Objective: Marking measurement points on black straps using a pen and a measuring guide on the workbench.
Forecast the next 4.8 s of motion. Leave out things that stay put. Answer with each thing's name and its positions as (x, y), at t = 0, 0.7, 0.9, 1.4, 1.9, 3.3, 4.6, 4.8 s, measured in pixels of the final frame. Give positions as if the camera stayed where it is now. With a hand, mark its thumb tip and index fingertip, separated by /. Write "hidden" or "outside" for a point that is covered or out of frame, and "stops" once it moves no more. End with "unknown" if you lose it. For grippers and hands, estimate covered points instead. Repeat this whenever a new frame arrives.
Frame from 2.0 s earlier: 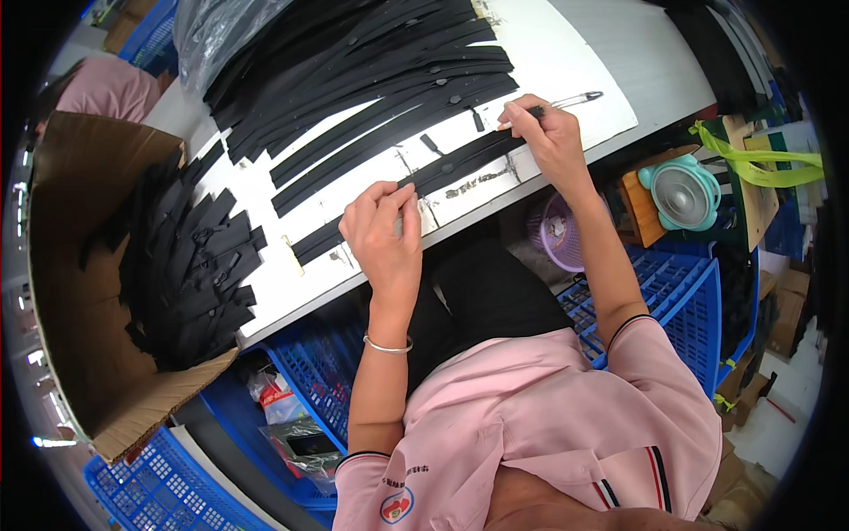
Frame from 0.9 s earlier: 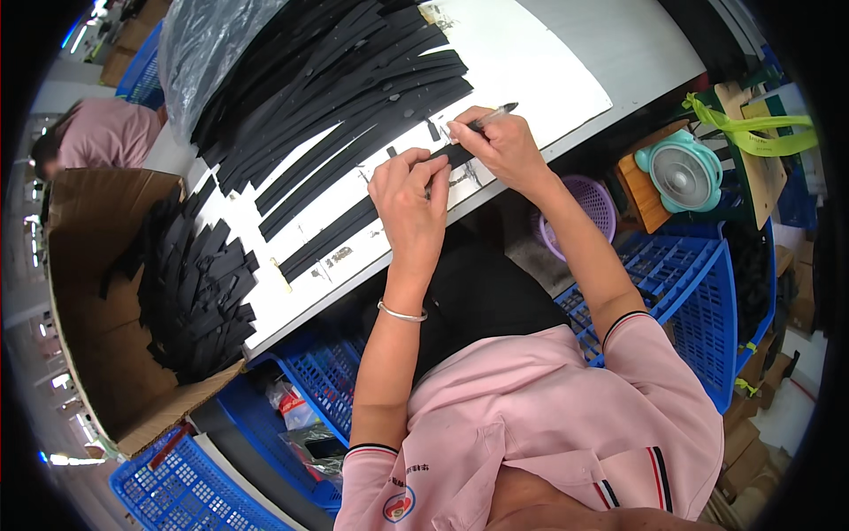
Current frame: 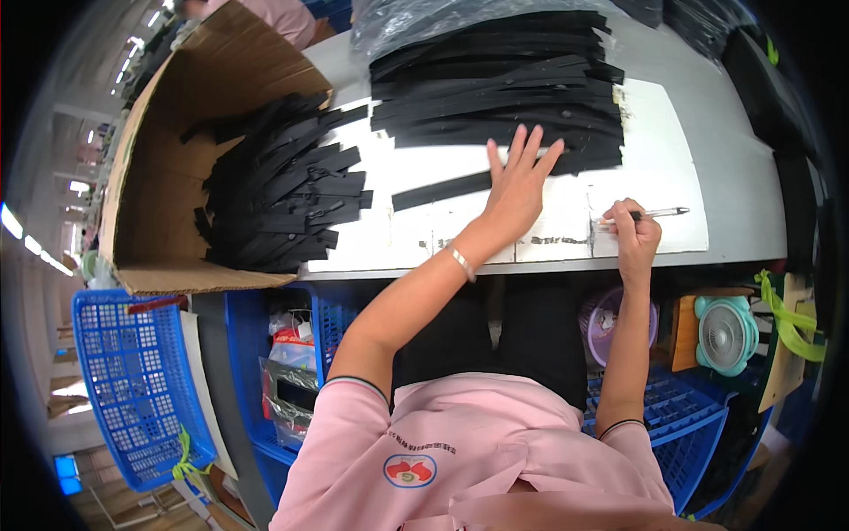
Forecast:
clear pen with black grip: (647, 214) (649, 205) (635, 216) (574, 150) (552, 137) (569, 272) (491, 206) (484, 207)
black zipper strap: (511, 175) (511, 175) (510, 176) (493, 125) (490, 128) (481, 132) stops
black zipper strap: hidden hidden hidden hidden (339, 213) (458, 232) (511, 220) (510, 220)
left hand: (528, 178)/(556, 144) (341, 220)/(337, 199) (351, 202)/(344, 196) (370, 210)/(372, 198) (385, 214)/(389, 202) (527, 228)/(529, 196) (453, 257)/(430, 222) unknown
right hand: (615, 205)/(607, 220) (623, 193)/(613, 199) (616, 190)/(611, 175) (554, 137)/(549, 115) (539, 129)/(539, 102) (560, 251)/(571, 232) (452, 209)/(453, 208) (450, 211)/(452, 208)

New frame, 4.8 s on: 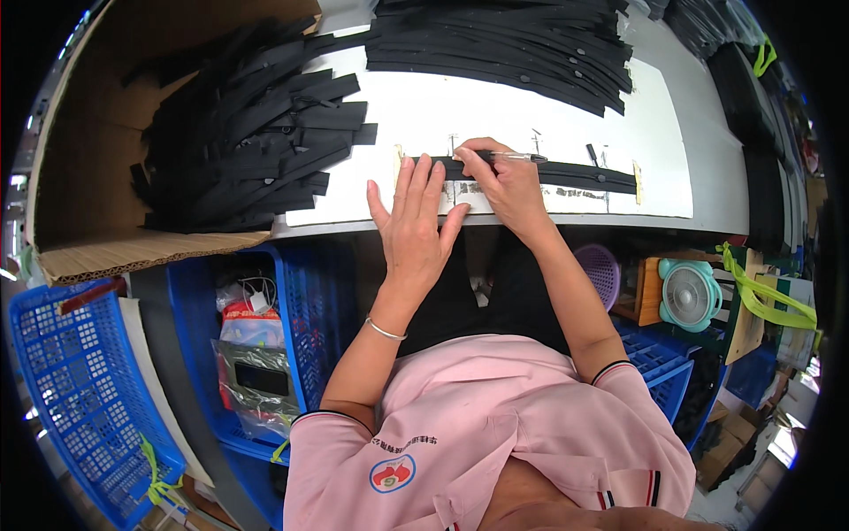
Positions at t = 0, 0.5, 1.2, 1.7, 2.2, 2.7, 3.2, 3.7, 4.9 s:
clear pen with black grip: (501, 155) (502, 158) (596, 165) (579, 165) (575, 168) (594, 172) (640, 175) (624, 176) (652, 187)
black zipper strap: (527, 171) (526, 172) (523, 172) (526, 173) (526, 174) (523, 171) (526, 172) (520, 176) (525, 144)
right hand: (464, 156)/(462, 154) (465, 163)/(464, 168) (557, 155)/(545, 163) (549, 157)/(545, 168) (544, 163)/(542, 174) (563, 173)/(554, 182) (618, 163)/(605, 171) (603, 166)/(599, 171) (631, 172)/(620, 168)

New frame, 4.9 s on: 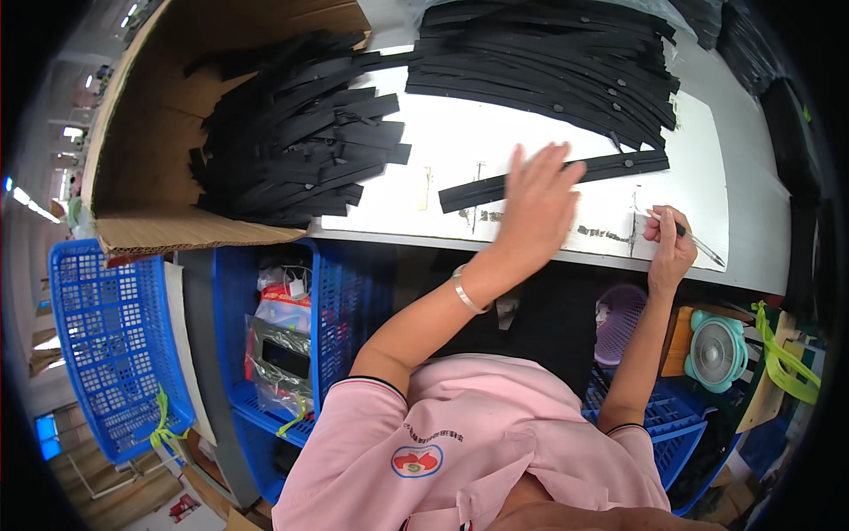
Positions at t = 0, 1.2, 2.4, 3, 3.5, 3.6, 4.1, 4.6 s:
clear pen with black grip: (686, 234) (590, 266) (609, 227) (528, 192) (525, 194) (524, 193) (612, 201) (605, 199)
black zipper strap: (557, 175) (561, 129) stops
black zipper strap: hidden (470, 196) (545, 203) (547, 204) hidden hidden hidden (553, 205)
left hand: (568, 197)/(574, 167) (552, 236)/(550, 187) (494, 245)/(461, 187) (497, 245)/(465, 189) unknown
right hand: (666, 214)/(656, 209) (585, 242)/(592, 212) (573, 205)/(563, 192) (491, 186)/(491, 180) (488, 193)/(489, 199) (488, 194)/(489, 201) (580, 186)/(575, 202) (574, 186)/(571, 195)

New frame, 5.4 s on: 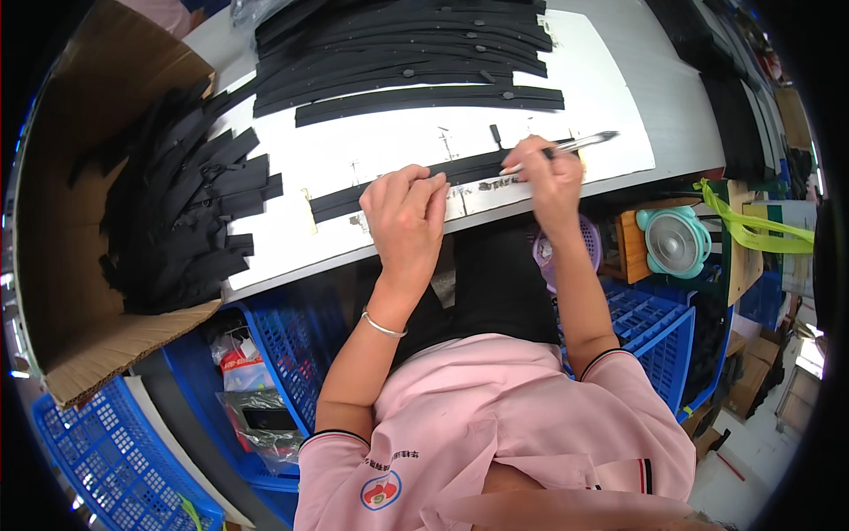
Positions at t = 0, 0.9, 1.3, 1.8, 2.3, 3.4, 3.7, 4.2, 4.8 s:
clear pen with black grip: (560, 150) (569, 143) (562, 140) (594, 144) (536, 151) (537, 150) (517, 213) (580, 192) (585, 192)
black zipper strap: (447, 174) (444, 177) (440, 175) (431, 124) (434, 123) (440, 112) stops
black zipper strap: hidden hidden hidden hidden hidden (316, 202) (377, 177) (444, 153) (443, 171)
left hand: (442, 188)/(440, 180) (517, 169)/(519, 158) (510, 170)/(517, 155) (480, 123)/(466, 83) (240, 173)/(206, 171) (390, 188)/(395, 163) (443, 212)/(418, 169) (383, 231)/(348, 197) (398, 238)/(364, 197)
right hand: (522, 148)/(507, 163) (542, 134)/(536, 147) (537, 143)/(534, 154) (564, 134)/(550, 147) (523, 133)/(515, 101) (522, 137)/(525, 107) (503, 188)/(504, 157) (563, 169)/(566, 149) (568, 168)/(570, 149)

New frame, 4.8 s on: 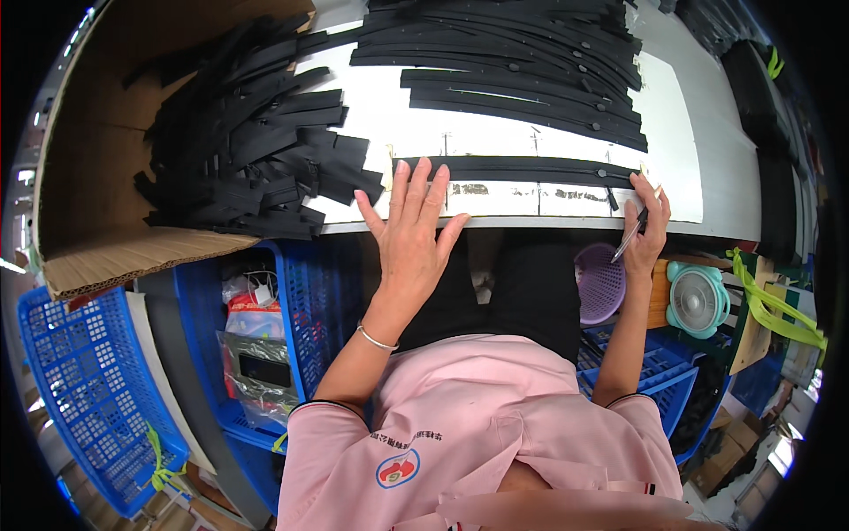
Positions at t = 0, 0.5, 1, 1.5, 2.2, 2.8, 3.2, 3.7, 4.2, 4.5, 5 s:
clear pen with black grip: (638, 226) (580, 194) (500, 154) (499, 156) (596, 156) (578, 160) (576, 163) (623, 181) (651, 174) (646, 173) (633, 175)
right hand: (628, 200)/(635, 183) (543, 172)/(535, 155) (459, 152)/(457, 148) (457, 159)/(455, 169) (557, 145)/(544, 156) (545, 148)/(540, 161) (544, 156)/(540, 170) (590, 166)/(574, 176) (628, 158)/(611, 166) (624, 159)/(608, 166) (610, 162)/(600, 171)

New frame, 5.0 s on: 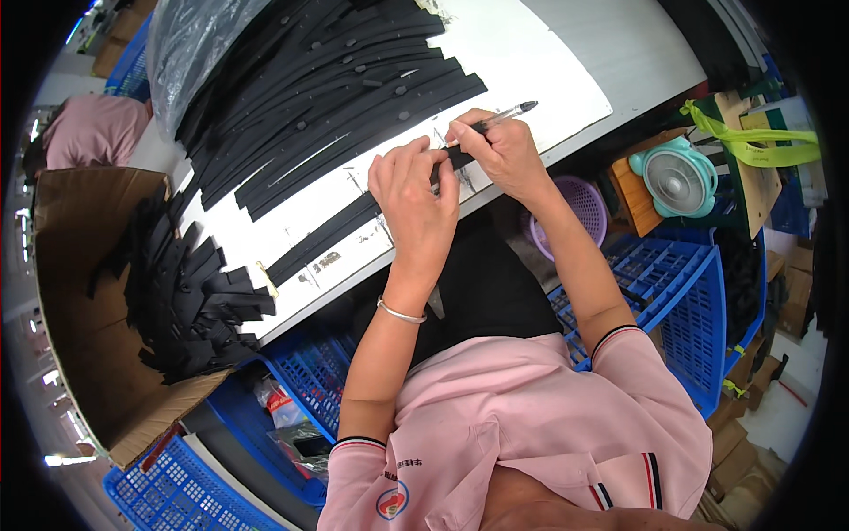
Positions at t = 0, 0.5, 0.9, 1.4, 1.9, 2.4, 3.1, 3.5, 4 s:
clear pen with black grip: (494, 121) (493, 127) (494, 126) (532, 117) (527, 118) (507, 147) (539, 190) (529, 182) (340, 211)
black zipper strap: (379, 200) (379, 199) (376, 199) (362, 152) stops
black zipper strap: hidden hidden hidden hidden hidden (310, 251) (376, 204) (365, 211) (368, 210)
left hand: (446, 166)/(442, 160) (448, 165)/(443, 158) (446, 168)/(438, 153) (397, 167)/(384, 143) (246, 308)/(246, 297) (385, 219)/(380, 206) (373, 260)/(335, 231) (347, 272)/(303, 252) (351, 267)/(308, 250)
right hand: (457, 129)/(458, 141) (459, 137)/(464, 149) (462, 139)/(464, 150) (490, 117)/(481, 132) (483, 116)/(475, 131) (460, 128)/(452, 109) (516, 156)/(508, 133) (489, 150)/(477, 137) (309, 230)/(313, 225)

